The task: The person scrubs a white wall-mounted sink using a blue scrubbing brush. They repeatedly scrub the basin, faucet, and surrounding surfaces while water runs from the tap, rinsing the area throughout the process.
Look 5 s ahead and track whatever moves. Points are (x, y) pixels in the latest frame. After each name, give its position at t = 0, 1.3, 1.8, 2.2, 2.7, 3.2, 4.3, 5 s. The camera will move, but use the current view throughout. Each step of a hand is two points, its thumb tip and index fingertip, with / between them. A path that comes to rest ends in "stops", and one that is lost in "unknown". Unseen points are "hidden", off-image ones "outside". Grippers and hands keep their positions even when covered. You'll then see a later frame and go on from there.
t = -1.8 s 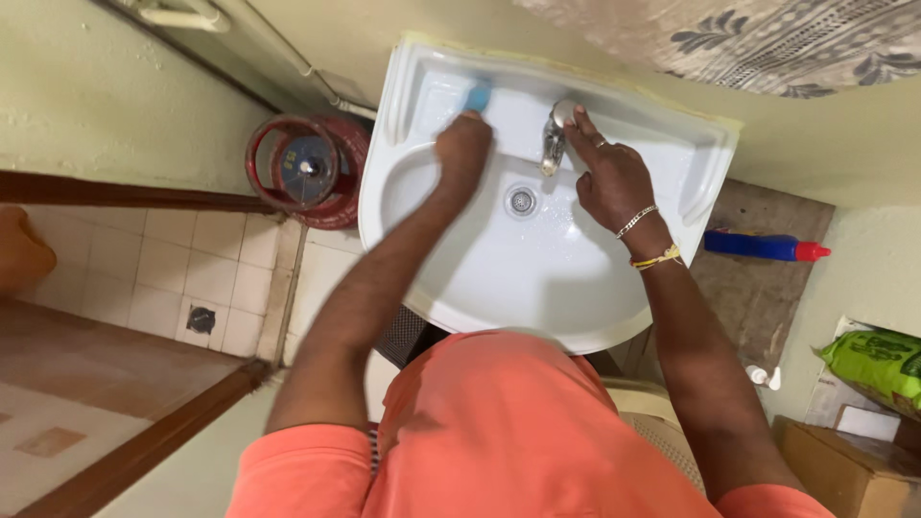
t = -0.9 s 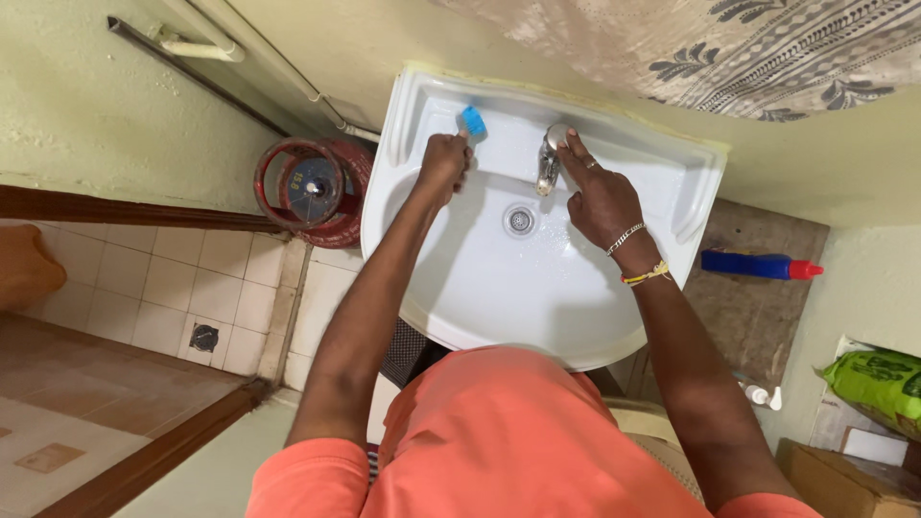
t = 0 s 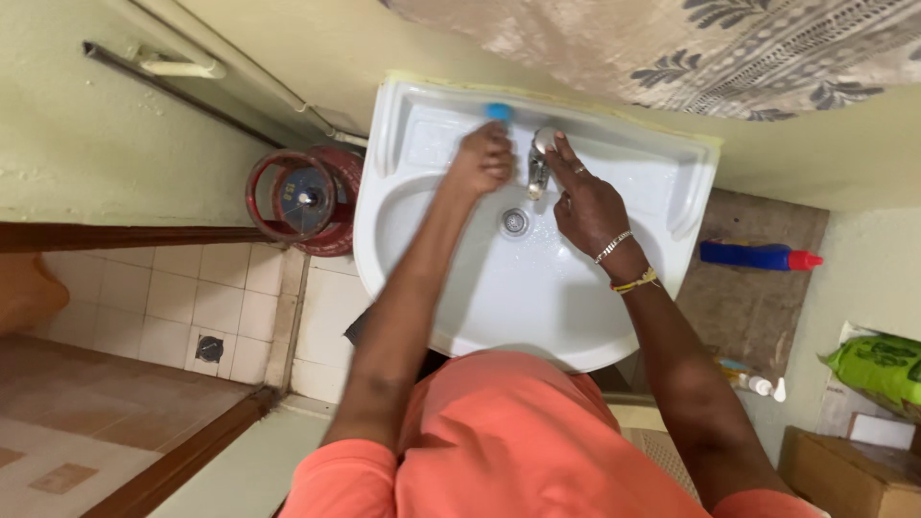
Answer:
blue scrubbing brush: (498, 115) (414, 121) (446, 136) (463, 163) (452, 135) (514, 192) (598, 137) (596, 180)
left hand: (497, 124)/(488, 137) (403, 149)/(402, 148) (443, 168)/(445, 170) (446, 176)/(447, 180) (450, 172)/(451, 173) (507, 225)/(497, 210) (536, 172)/(570, 136) (540, 181)/(568, 146)
right hand: (569, 203)/(548, 150) (566, 203)/(548, 149) (568, 199)/(549, 145) (570, 202)/(551, 150) (569, 203)/(551, 151) (504, 213)/(499, 225) (619, 155)/(625, 151) (622, 202)/(620, 202)

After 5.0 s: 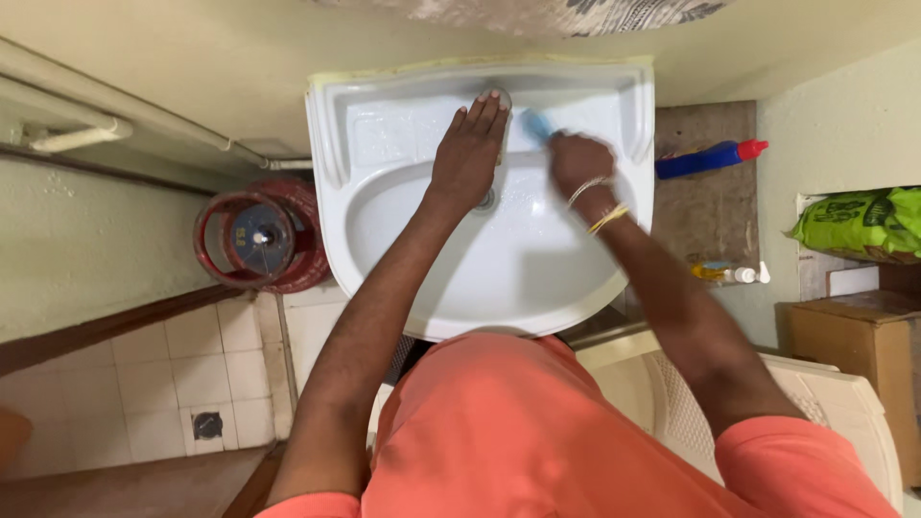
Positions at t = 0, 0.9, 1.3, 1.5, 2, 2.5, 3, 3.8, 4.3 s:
blue scrubbing brush: (541, 129) (560, 136) (579, 128) (526, 116) (527, 139) (550, 190) (570, 163) (515, 164) (377, 183)
left hand: (487, 150)/(502, 106) (483, 144)/(499, 102) (487, 129)/(493, 106) (499, 119)/(482, 103) (482, 138)/(482, 103) (469, 137)/(503, 106) stops
right hand: (573, 143)/(571, 144) (572, 156)/(572, 161) (587, 146)/(589, 151) (558, 130)/(560, 135) (560, 153)/(562, 157) (558, 198)/(550, 205) (542, 171)/(555, 179) (483, 175)/(493, 180) (392, 215)/(389, 206)

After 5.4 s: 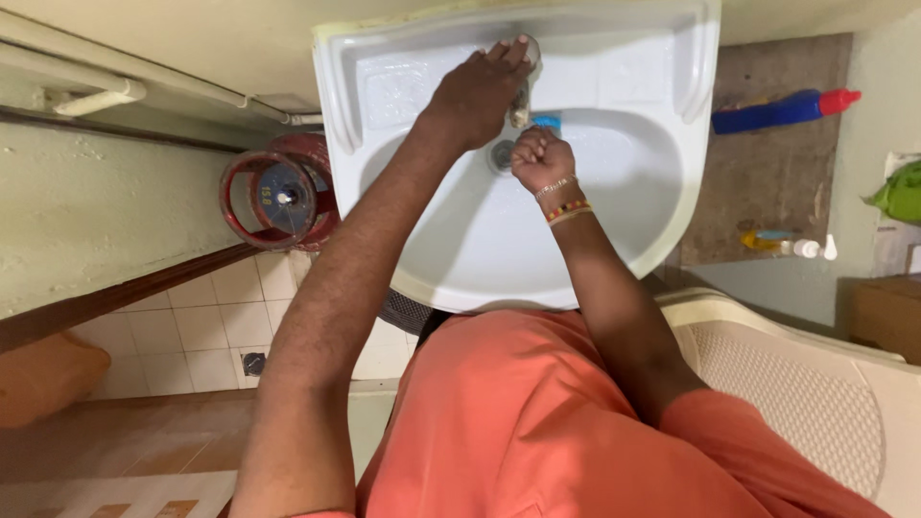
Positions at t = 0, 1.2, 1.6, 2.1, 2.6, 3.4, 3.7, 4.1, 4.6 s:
blue scrubbing brush: (545, 125) (591, 124) (593, 119) (612, 120) (612, 124) (676, 132) (688, 194) (693, 195) (655, 146)
right hand: (532, 130)/(542, 141) (579, 126)/(582, 139) (599, 129)/(605, 140) (616, 130)/(619, 140) (610, 132)/(608, 144) (698, 159)/(705, 158) (715, 210)/(716, 186) (715, 205)/(720, 201) (677, 170)/(677, 172)

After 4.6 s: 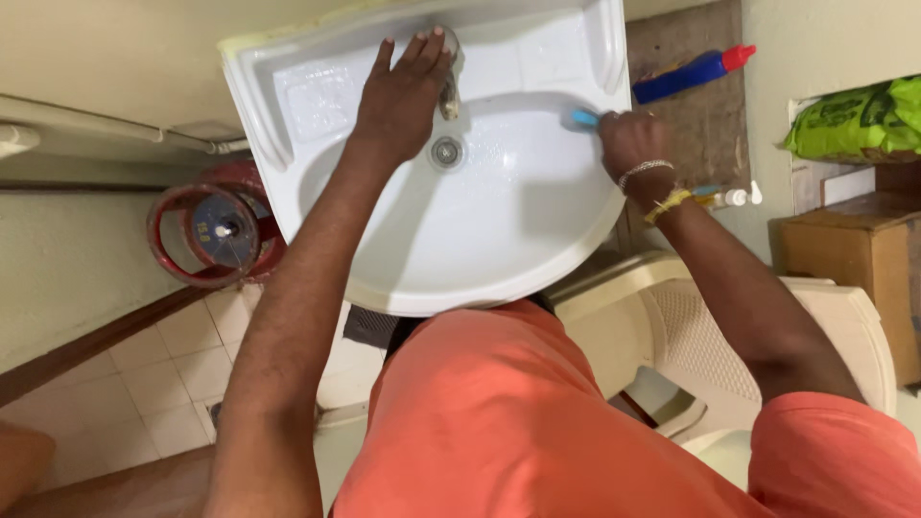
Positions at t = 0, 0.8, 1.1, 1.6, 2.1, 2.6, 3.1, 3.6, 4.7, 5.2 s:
blue scrubbing brush: (587, 119) (414, 249) (383, 240) (325, 222) (385, 256) (535, 217) (529, 146) (459, 179) (505, 120) (340, 182)
right hand: (612, 139)/(612, 141) (435, 242)/(442, 243) (378, 252)/(387, 246) (373, 241)/(383, 240) (402, 262)/(398, 260) (518, 230)/(539, 227) (524, 169)/(525, 172) (479, 183)/(477, 181) (513, 136)/(517, 134) (390, 192)/(389, 185)

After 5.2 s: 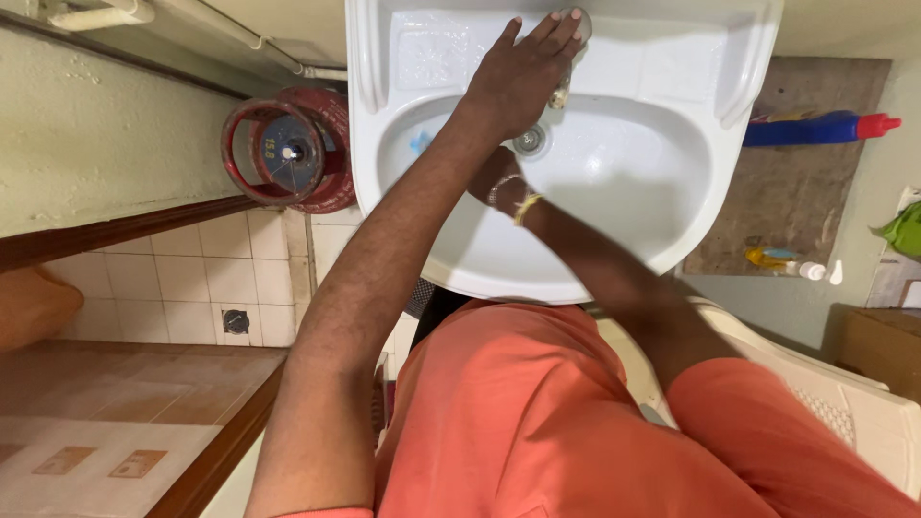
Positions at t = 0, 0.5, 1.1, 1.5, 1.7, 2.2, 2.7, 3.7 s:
blue scrubbing brush: (422, 144) (470, 190) (495, 241) (429, 227) (593, 236) (481, 225) (454, 211) (644, 185)
right hand: (467, 168)/(467, 161) (488, 188)/(484, 183) (508, 245)/(514, 241) (453, 231)/(462, 233) (584, 225)/(604, 231) (511, 230)/(504, 224) (484, 219)/(485, 220) (635, 209)/(642, 215)

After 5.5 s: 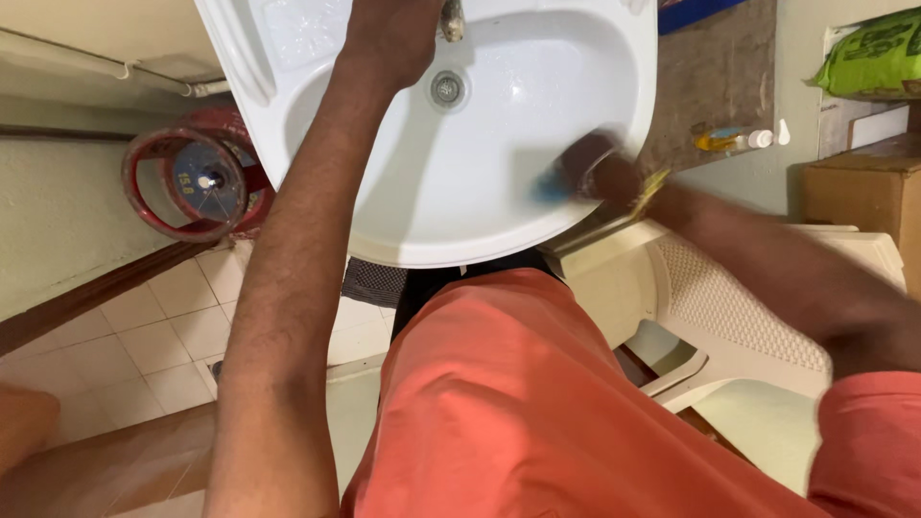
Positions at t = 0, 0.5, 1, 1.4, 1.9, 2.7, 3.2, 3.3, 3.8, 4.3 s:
blue scrubbing brush: (550, 187) (397, 215) (446, 87) (443, 103) (491, 43) (436, 44) (433, 49) (456, 47) (460, 46) (463, 44)
right hand: (553, 174)/(578, 175) (439, 209)/(438, 208) (472, 107)/(473, 106) (470, 112)/(469, 113) (497, 55)/(495, 60) (437, 67)/(445, 71) (438, 61)/(447, 73) (442, 57)/(456, 69) (425, 80)/(435, 82) (468, 53)/(473, 64)

